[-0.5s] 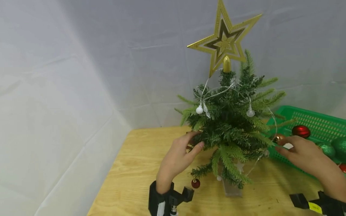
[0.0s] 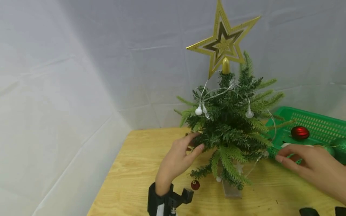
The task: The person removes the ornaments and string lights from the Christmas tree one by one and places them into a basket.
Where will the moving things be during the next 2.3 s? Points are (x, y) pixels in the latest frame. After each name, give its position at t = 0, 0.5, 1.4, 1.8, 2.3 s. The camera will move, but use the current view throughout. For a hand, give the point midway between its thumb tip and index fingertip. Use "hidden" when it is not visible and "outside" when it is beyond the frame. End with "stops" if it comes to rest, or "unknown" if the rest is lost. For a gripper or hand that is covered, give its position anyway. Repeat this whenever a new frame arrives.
small dark red bauble: (195, 185) (195, 185) (188, 183) (186, 183) (198, 179)
right hand: (265, 156) (186, 207) (180, 184) (176, 182) (207, 172)

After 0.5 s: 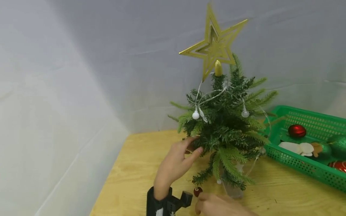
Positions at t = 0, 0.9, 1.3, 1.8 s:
small dark red bauble: (198, 191) (192, 191) (192, 191) (205, 185)
right hand: (192, 215) (183, 192) (179, 191) (211, 177)

